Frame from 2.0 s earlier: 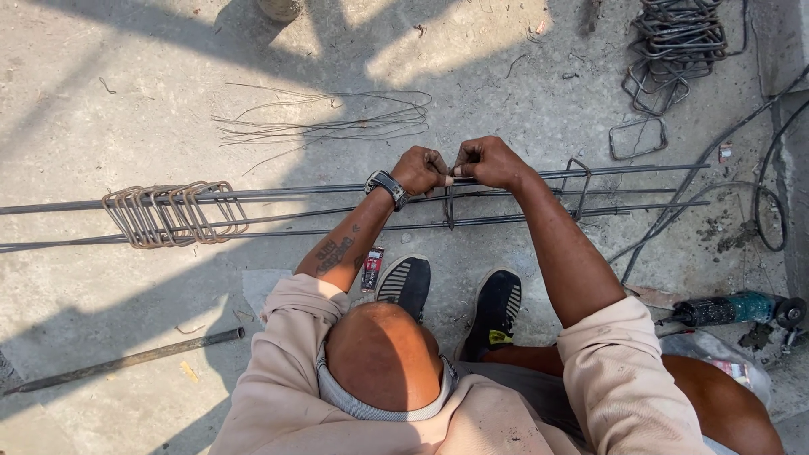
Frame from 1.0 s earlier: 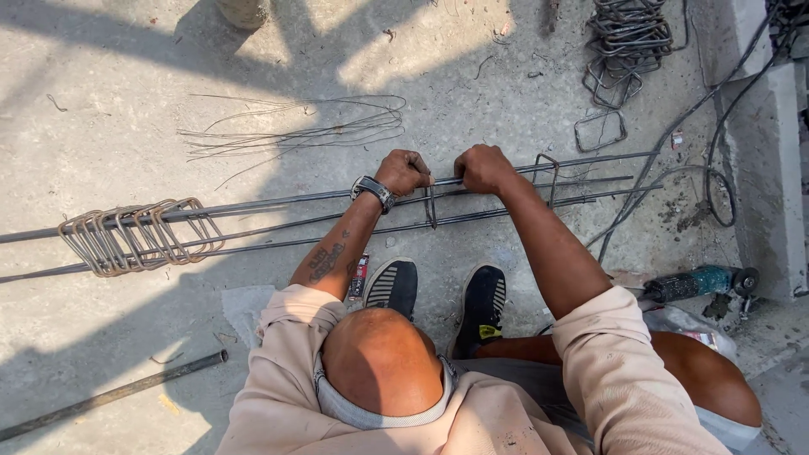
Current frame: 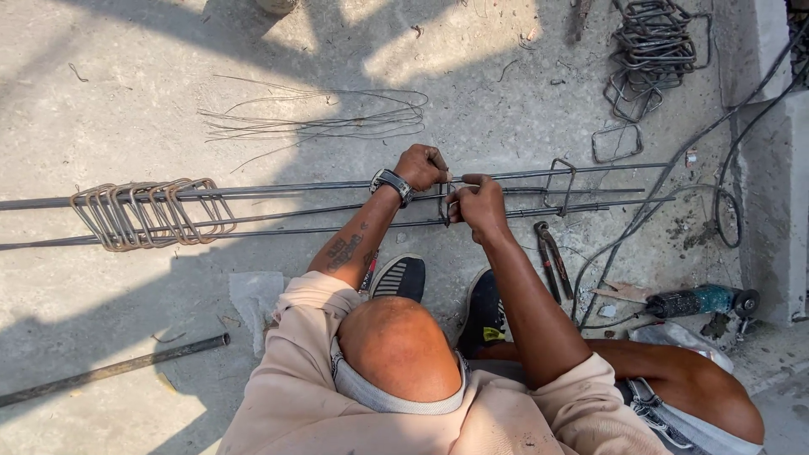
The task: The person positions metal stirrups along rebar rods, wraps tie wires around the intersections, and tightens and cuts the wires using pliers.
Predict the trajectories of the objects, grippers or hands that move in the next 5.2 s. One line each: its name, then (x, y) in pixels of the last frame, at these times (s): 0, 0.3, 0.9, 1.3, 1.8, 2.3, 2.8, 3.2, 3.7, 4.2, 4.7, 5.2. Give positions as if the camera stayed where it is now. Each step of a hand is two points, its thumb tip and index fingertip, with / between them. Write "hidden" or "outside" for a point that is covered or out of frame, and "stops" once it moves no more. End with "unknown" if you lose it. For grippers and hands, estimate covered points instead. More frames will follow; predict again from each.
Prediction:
thin piece of tie wire: (451, 185) (443, 188) (436, 193) (434, 202) (449, 204) (450, 193) (465, 165) (455, 172) (458, 149) (453, 156) (458, 170) (475, 136)
right hand: (461, 190)/(463, 181) (440, 200)/(438, 192) (420, 229)/(436, 208) (455, 190)/(449, 189) (459, 184)/(461, 188) (465, 174)/(465, 170) (485, 158)/(482, 155) (461, 171)/(454, 169) (466, 131)/(453, 129) (456, 150)/(457, 148) (463, 169)/(461, 169) (611, 110)/(594, 104)

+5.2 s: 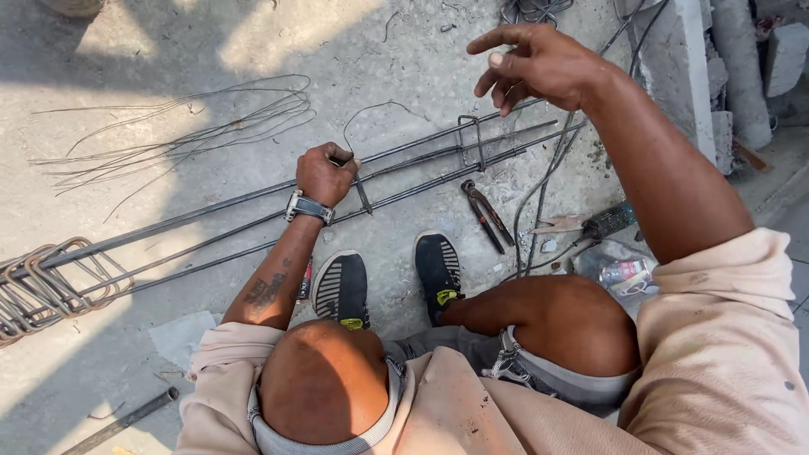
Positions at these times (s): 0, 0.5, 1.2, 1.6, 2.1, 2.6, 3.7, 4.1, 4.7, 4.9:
black pliers with red-banded handles: (485, 212) (480, 216) (318, 77) (330, 74) (328, 77) (318, 79) (309, 68) (318, 65) (370, 102) (379, 105)
thin piece of tie wire: (367, 109) (363, 97) (310, 123) (325, 124) (330, 132) (332, 146) (291, 95) (273, 72) (362, 44) (373, 39)
left hand: (357, 162)/(349, 157) (336, 150)/(325, 136) (370, 146)/(362, 145) (343, 168)/(317, 152) (345, 162)/(337, 162) (345, 161)/(337, 164) (344, 83)/(346, 114) (363, 104)/(356, 127) (362, 182)/(320, 130) (365, 183)/(324, 130)
right hand: (498, 61)/(481, 54) (491, 250)/(493, 232) (309, 71)/(312, 49) (343, 74)/(325, 39) (339, 62)/(322, 32) (323, 33)/(317, 38) (360, 165)/(333, 150) (297, 55)/(285, 39) (400, 40)/(389, 61) (408, 44)/(396, 65)

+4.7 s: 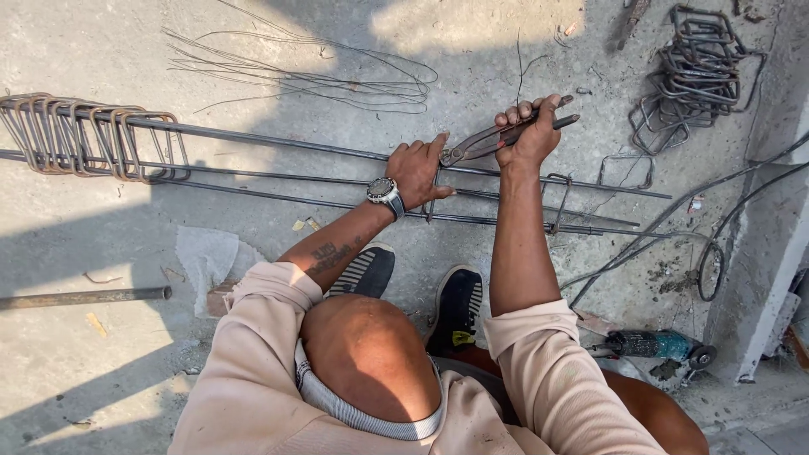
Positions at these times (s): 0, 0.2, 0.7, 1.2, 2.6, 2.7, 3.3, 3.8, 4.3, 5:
black pliers with red-banded handles: (503, 135) (505, 141) (499, 111) (507, 141) (490, 124) (493, 145) (499, 165) (516, 110) (515, 108) (494, 122)
thin piece of tie wire: (520, 82) (529, 82) (434, 99) (482, 94) hidden hidden (450, 169) (603, 98) (563, 80) (516, 58)
left hand: (451, 196)/(444, 134) (453, 199)/(448, 135) (502, 149)/(492, 139) (460, 178)/(472, 137) (456, 193)/(455, 154) (455, 192)/(456, 155) (459, 189)/(468, 142) (521, 150)/(509, 148) (527, 145)/(512, 132) (515, 141)/(503, 152)
right hand: (560, 99)/(537, 110) (560, 104)/(538, 115) (487, 87)/(500, 64) (533, 100)/(538, 94) (534, 64)/(506, 85) (536, 115)/(513, 120) (559, 153)/(537, 147) (578, 101)/(541, 62) (528, 54)/(523, 63) (520, 91)/(585, 25)

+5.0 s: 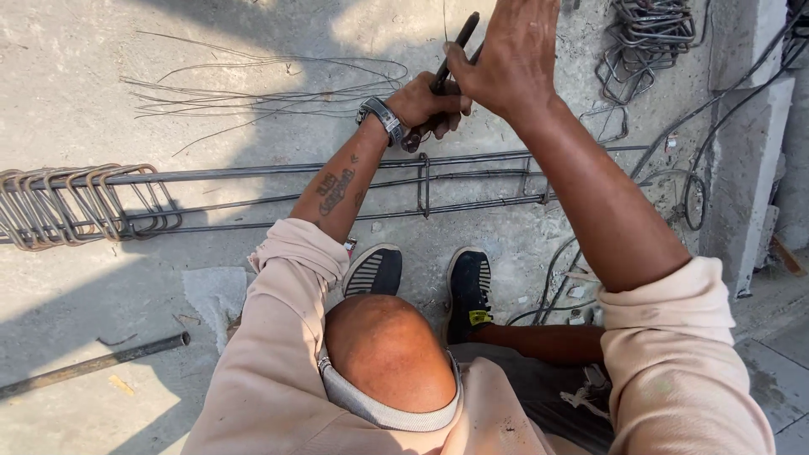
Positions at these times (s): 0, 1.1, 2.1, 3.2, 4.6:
black pliers with red-banded handles: (442, 88) (402, 220) (427, 234) (480, 246) (480, 246)
thin piece of tie wire: (445, 23) (414, 198) hidden hidden (297, 237)
rectangular metal stirrup: hidden hidden (154, 197) (88, 203) (285, 164)
left hand: (467, 103)/(460, 117) (422, 198)/(413, 191) (316, 199)/(318, 195) (65, 213)/(16, 197) (290, 205)/(284, 196)
right hand: (457, 50)/outside (415, 226)/(411, 218) (445, 225)/(442, 214) (480, 203)/(479, 205) (311, 235)/(306, 246)

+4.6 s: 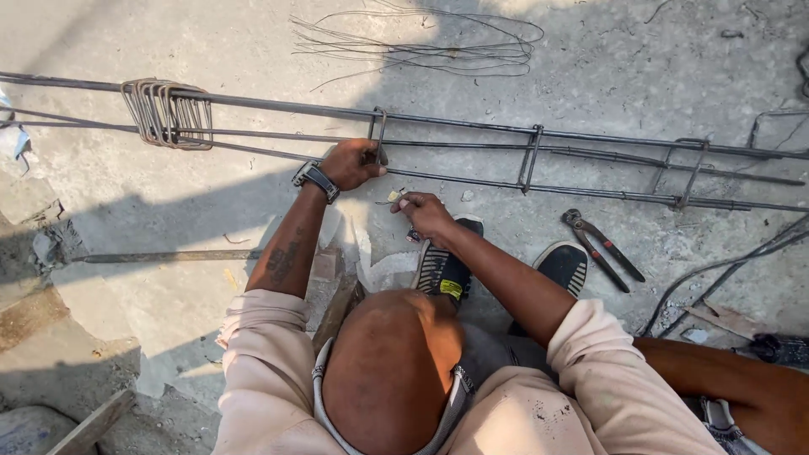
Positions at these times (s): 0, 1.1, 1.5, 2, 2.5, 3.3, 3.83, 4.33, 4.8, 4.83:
thin piece of tie wire: (388, 202) (372, 187) (378, 179) (388, 199) (385, 187) (409, 213) (397, 166) (391, 166) (395, 178) (396, 176)
rectangular metal stirrup: (377, 139) (394, 132) (387, 134) (391, 133) (392, 130) (392, 131) (389, 132) (386, 134) stops
left hand: (383, 172)/(380, 162) (386, 169)/(379, 145) (382, 171)/(376, 160) (389, 166)/(374, 162) (383, 177)/(376, 170) (392, 168)/(377, 165) (397, 173)/(382, 164) (392, 174)/(385, 164) (389, 170)/(378, 169) (389, 170)/(378, 169)
right hand: (402, 203)/(395, 213) (376, 201)/(371, 204) (381, 183)/(373, 187) (385, 177)/(376, 185) (385, 178)/(378, 186) (392, 182)/(394, 183) (402, 156)/(409, 149) (395, 166)/(413, 170) (405, 198)/(399, 179) (402, 197)/(398, 179)

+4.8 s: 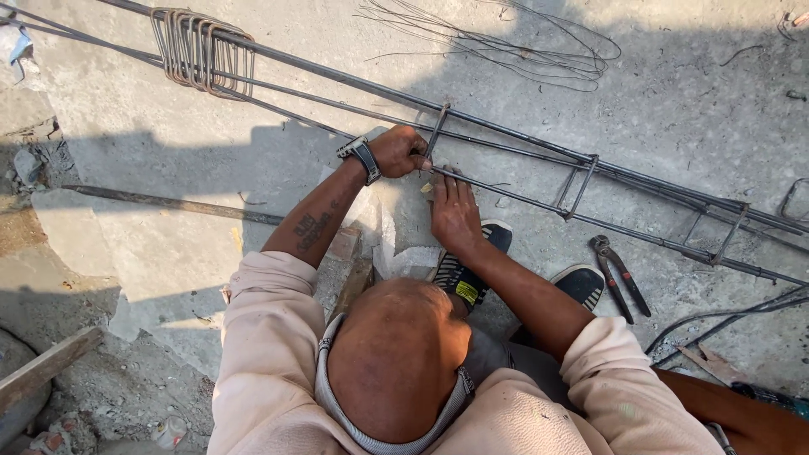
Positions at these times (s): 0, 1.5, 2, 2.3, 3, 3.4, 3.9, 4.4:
thin piece of tie wire: (436, 173) (407, 176) (408, 172) (409, 168) (436, 153) (440, 161) (437, 178) (435, 180)
left hand: (430, 165)/(418, 160) (428, 166)/(414, 151) (426, 164)/(412, 144) (428, 161)/(416, 143) (437, 155)/(429, 124) (435, 154)/(432, 133) (438, 160)/(437, 145) (441, 165)/(440, 150)
right hand: (438, 198)/(439, 178) (393, 196)/(389, 182) (378, 192)/(384, 187) (378, 185)/(382, 177) (450, 148)/(433, 136) (457, 165)/(446, 159) (444, 194)/(450, 174) (435, 192)/(433, 186)

